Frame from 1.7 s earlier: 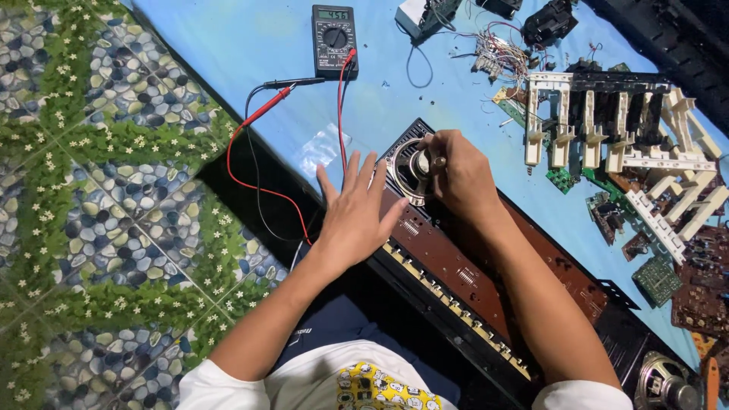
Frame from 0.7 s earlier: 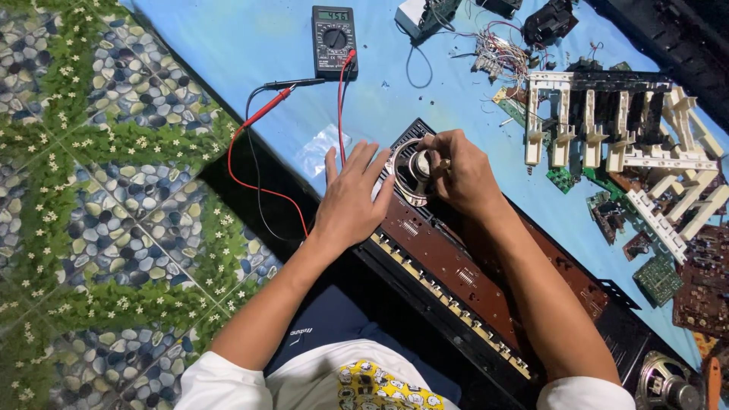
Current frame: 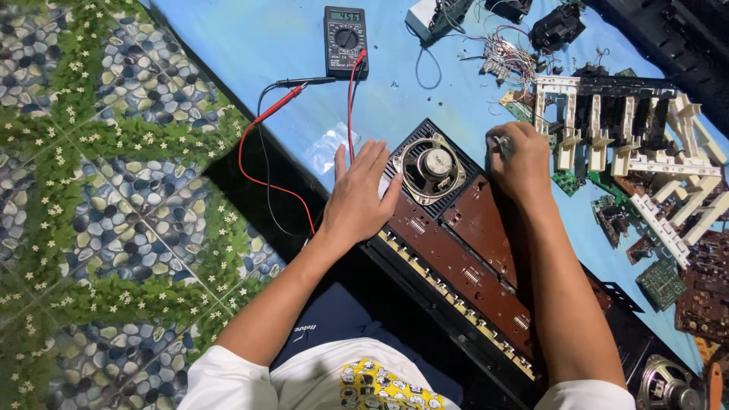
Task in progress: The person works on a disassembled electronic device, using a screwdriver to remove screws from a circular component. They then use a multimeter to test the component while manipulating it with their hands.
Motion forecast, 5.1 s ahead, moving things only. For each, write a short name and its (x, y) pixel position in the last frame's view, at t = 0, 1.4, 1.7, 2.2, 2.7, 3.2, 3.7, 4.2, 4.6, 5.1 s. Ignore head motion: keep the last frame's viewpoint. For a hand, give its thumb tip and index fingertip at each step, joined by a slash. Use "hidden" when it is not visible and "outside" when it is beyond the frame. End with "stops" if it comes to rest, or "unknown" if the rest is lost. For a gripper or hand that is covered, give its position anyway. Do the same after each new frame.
clear-handled tester screwdriver: (502, 143) (450, 174) (448, 174) (448, 175) (447, 174) (454, 170) (495, 153) (525, 145) (510, 153) (517, 150)
right hand: (492, 143)/(491, 137) (422, 174)/(446, 160) (419, 173)/(443, 159) (417, 176)/(440, 160) (414, 175)/(441, 160) (426, 182)/(445, 158) (472, 150)/(472, 140) (506, 141)/(506, 134) (492, 156)/(492, 148) (500, 154)/(499, 144)

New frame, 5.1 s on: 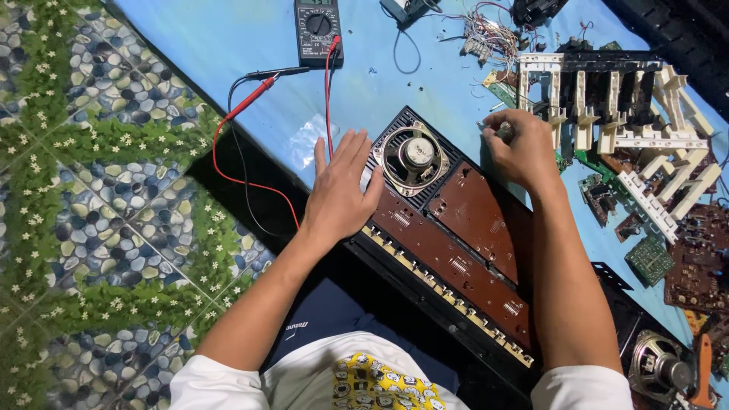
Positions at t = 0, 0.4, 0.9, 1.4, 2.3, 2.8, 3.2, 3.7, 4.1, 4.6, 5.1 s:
clear-handled tester screwdriver: (505, 131) (494, 126) (493, 123) (495, 123) (510, 122) (503, 124) (499, 128) (452, 148) (443, 157) stops
right hand: (487, 136)/(486, 126) (476, 123)/(477, 118) (476, 120)/(477, 115) (478, 120)/(477, 116) (491, 125)/(496, 126) (486, 129)/(489, 120) (484, 132)/(484, 127) (420, 166)/(431, 131) (416, 167)/(426, 138) stops

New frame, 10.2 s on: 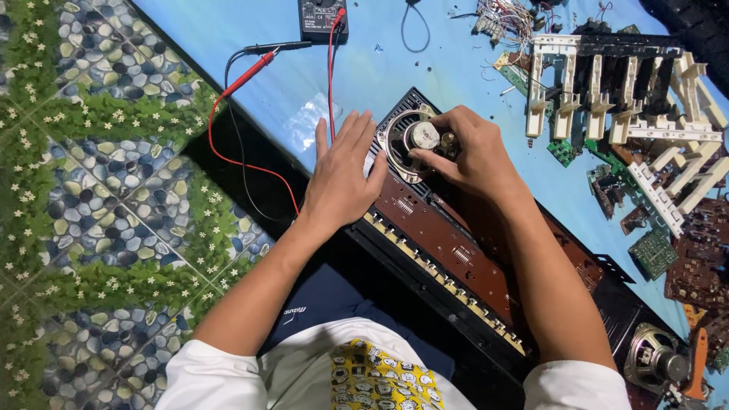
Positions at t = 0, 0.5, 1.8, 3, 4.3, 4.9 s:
clear-handled tester screwdriver: (449, 140) (449, 140) (561, 85) (515, 122) (520, 120) (497, 135)
right hand: (416, 152)/(434, 123) (415, 154)/(434, 124) (538, 70)/(530, 73) (494, 121)/(492, 111) (507, 131)/(505, 132) (480, 151)/(476, 145)

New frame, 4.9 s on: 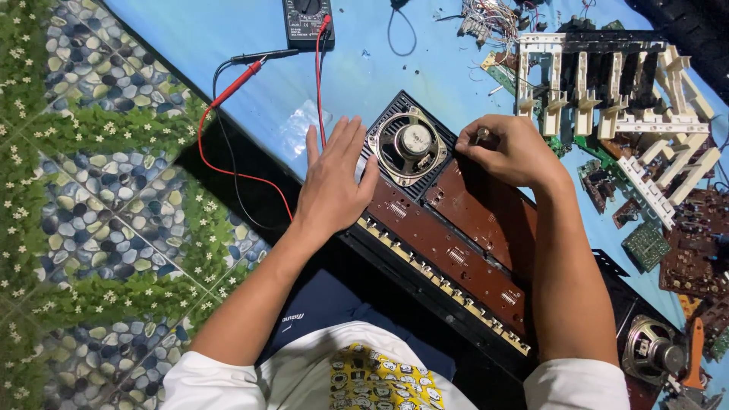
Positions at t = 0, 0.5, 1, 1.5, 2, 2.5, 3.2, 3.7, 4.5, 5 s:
clear-handled tester screwdriver: (484, 136) (477, 144) (477, 143) (475, 138) (491, 135) (477, 136) (480, 144) (466, 145) stops
right hand: (468, 151)/(464, 146) (461, 161)/(454, 155) (457, 158)/(451, 152) (455, 157)/(454, 152) (454, 146)/(462, 145) (454, 150)/(457, 149) (478, 131)/(480, 131) (466, 131)/(467, 131) stops

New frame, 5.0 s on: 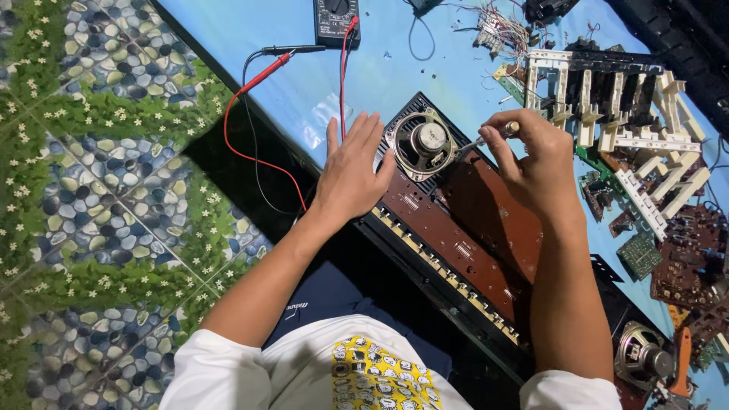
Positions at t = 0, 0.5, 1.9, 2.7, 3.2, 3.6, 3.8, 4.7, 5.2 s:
clear-handled tester screwdriver: (490, 137) (491, 135) (533, 119) (489, 110) stops
right hand: (486, 126)/(487, 128) (491, 124)/(491, 126) (561, 96)/(548, 103) (467, 151)/(465, 146) (469, 150)/(470, 146) (462, 149)/(468, 148) (464, 155)/(467, 153) (463, 155)/(465, 153) (466, 147)/(469, 144)

